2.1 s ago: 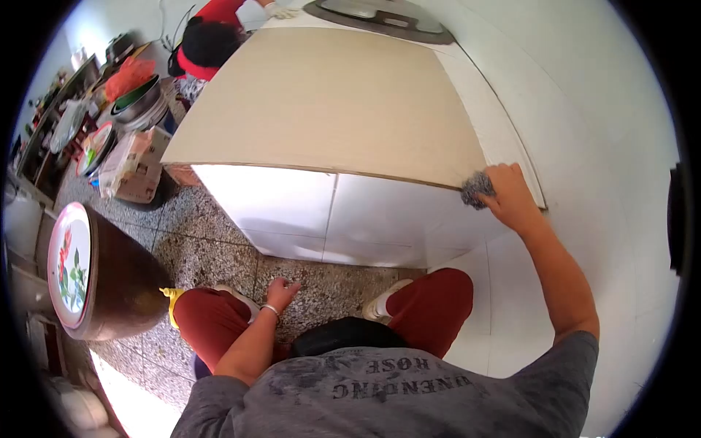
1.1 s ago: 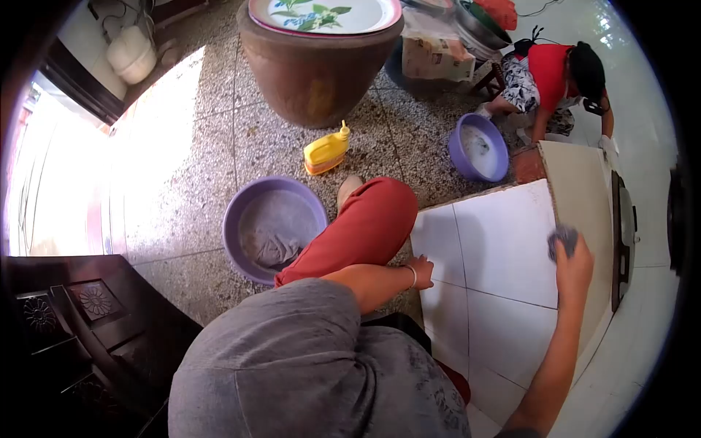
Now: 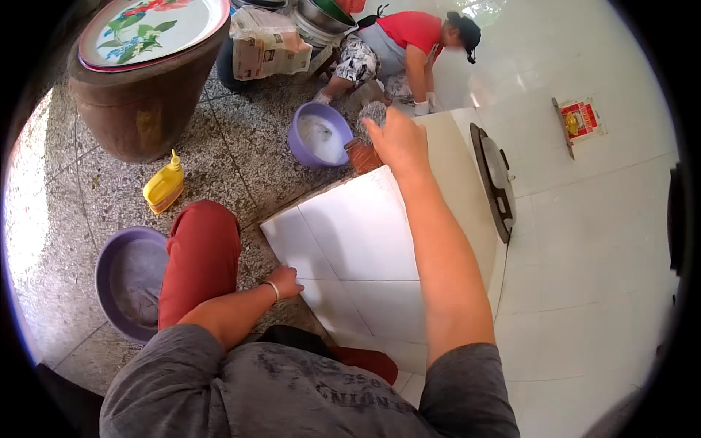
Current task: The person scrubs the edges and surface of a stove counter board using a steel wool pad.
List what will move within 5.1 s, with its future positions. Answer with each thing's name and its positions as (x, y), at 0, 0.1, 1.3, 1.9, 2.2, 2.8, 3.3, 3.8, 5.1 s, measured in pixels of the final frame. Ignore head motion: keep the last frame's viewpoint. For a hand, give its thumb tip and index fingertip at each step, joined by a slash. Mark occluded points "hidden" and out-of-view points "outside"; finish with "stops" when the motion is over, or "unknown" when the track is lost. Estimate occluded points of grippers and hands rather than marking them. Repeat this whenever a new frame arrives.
gray steel wool pad: (373, 116) (377, 132) (377, 128) (407, 212) (381, 241) (337, 128) (358, 136) (357, 132) (349, 144)
left hand: (301, 289)/(292, 280) (305, 287)/(296, 276) (306, 277)/(297, 269) (392, 244)/(381, 201) (394, 244)/(396, 221) (347, 135)/(336, 118) (358, 147)/(360, 111) (357, 141)/(361, 113) (347, 149)/(348, 137)
right hand: (366, 125)/(386, 129) (371, 137)/(391, 140) (369, 129)/(391, 133) (406, 209)/(409, 194) (386, 242)/(386, 215) (394, 222)/(418, 180) (391, 214)/(413, 171) (401, 228)/(410, 181) (398, 215)/(403, 168)

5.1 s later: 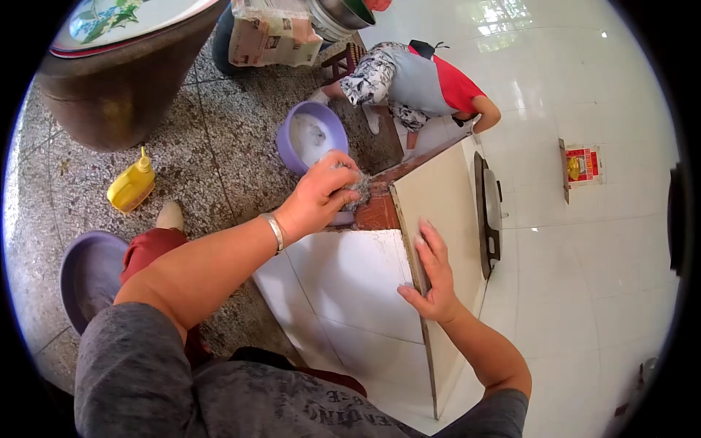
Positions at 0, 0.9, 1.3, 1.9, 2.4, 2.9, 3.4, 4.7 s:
gray steel wool pad: (355, 191) (379, 187) (365, 190) (332, 175) (351, 194) (370, 192) (346, 194) (396, 209)
left hand: (352, 196)/(356, 183) (374, 190)/(377, 178) (360, 193)/(362, 182) (331, 181)/(327, 168) (350, 196)/(350, 185) (362, 195)/(363, 183) (340, 195)/(344, 179) (381, 217)/(394, 210)

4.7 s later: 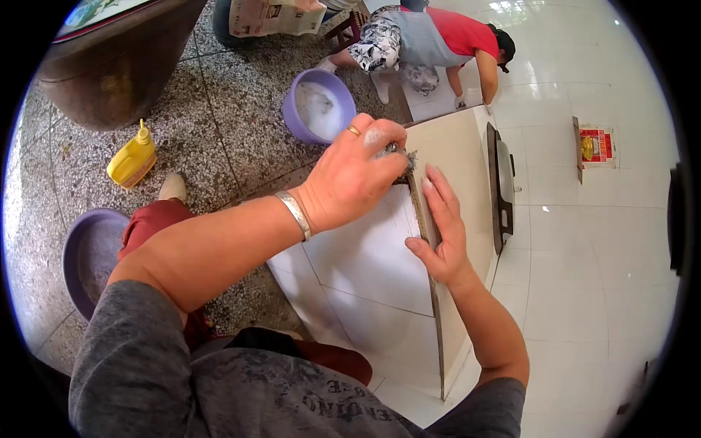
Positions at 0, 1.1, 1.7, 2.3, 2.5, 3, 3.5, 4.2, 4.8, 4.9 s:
gray steel wool pad: (403, 160) (408, 148) (407, 149) (416, 174) (413, 166) (415, 206) (399, 235) (427, 261) (430, 250) (432, 250)
left hand: (387, 170)/(401, 160) (390, 161)/(397, 158) (393, 163)/(399, 162) (399, 197)/(407, 191) (396, 169)/(406, 171) (401, 222)/(415, 217) (383, 257)/(395, 252) (432, 252)/(437, 216) (385, 143)/(372, 115) (390, 151)/(376, 131)
right hand: (406, 241)/(425, 181) (406, 239)/(425, 179) (405, 237)/(427, 177) (404, 237)/(433, 173) (405, 238)/(437, 173) (407, 238)/(442, 175) (403, 271)/(444, 204) (408, 287)/(451, 241) (421, 261)/(429, 239) (422, 261)/(426, 241)

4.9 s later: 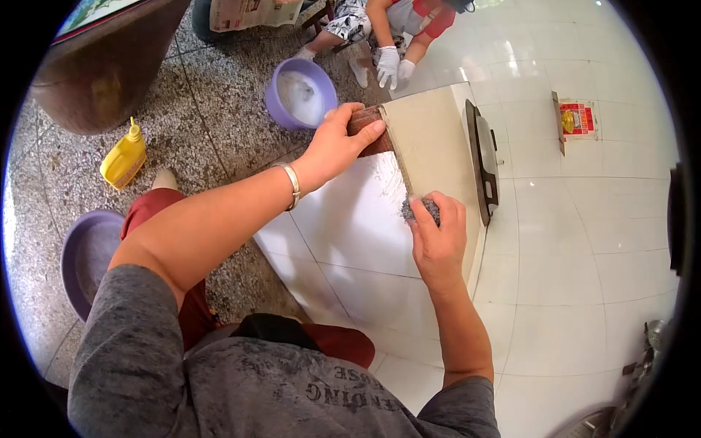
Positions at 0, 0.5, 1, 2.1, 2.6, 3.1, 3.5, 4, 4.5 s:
gray steel wool pad: (421, 211) (409, 215) (402, 188) (401, 194) (405, 192) (412, 187) (396, 160) (407, 207) (418, 239)
right hand: (413, 223)/(415, 203) (413, 225)/(412, 211) (403, 191)/(403, 182) (408, 198)/(406, 194) (405, 191)/(406, 189) (409, 187)/(414, 179) (396, 162)/(399, 155) (411, 209)/(412, 205) (419, 240)/(425, 236)

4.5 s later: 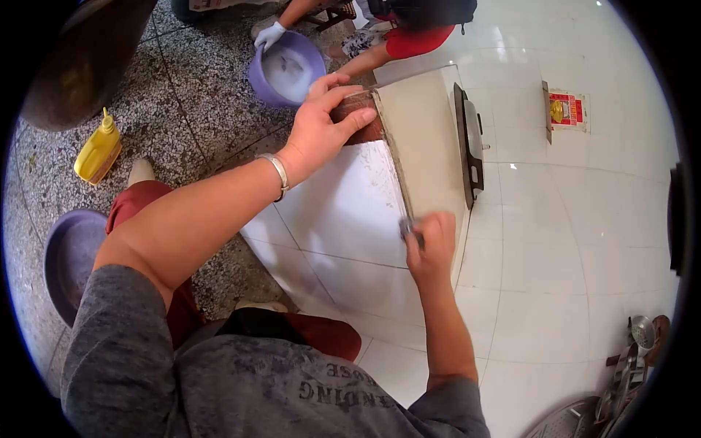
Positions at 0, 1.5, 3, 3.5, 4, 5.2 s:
gray steel wool pad: (410, 231) (405, 221) (430, 323) (397, 173) (403, 197) (410, 212)
left hand: (368, 114)/(361, 90) (362, 109)/(351, 95) (353, 107)/(345, 106) (346, 105)/(337, 102) (353, 108)/(344, 104) (343, 105)/(339, 105)
right hand: (410, 232)/(417, 229) (407, 223)/(414, 225) (425, 323)/(435, 321) (389, 179)/(408, 170) (398, 203)/(413, 199) (401, 220)/(419, 212)

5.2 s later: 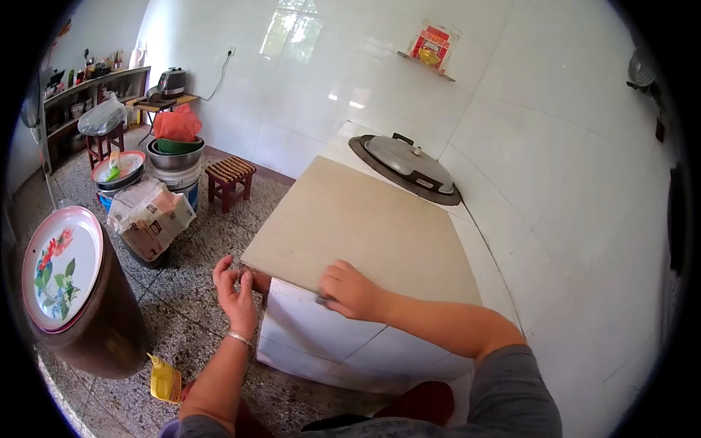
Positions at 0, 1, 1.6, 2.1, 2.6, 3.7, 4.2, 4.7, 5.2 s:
gray steel wool pad: (323, 299) (444, 329) (367, 310) (247, 265) (370, 313) (330, 297) (317, 291) (473, 328) (393, 315)
left hand: (244, 274)/(242, 277) (234, 271)/(234, 266) (237, 271)/(234, 262) (238, 271)/(241, 269) (238, 268)/(241, 271) (243, 270)/(242, 270) (240, 268)/(241, 275) stops
right hand: (326, 307)/(325, 294) (446, 337)/(451, 329) (370, 319)/(376, 306) (247, 273)/(252, 259) (370, 323)/(376, 310) (326, 304)/(336, 289) (312, 301)/(322, 284) (461, 342)/(473, 329) (382, 326)/(399, 312)

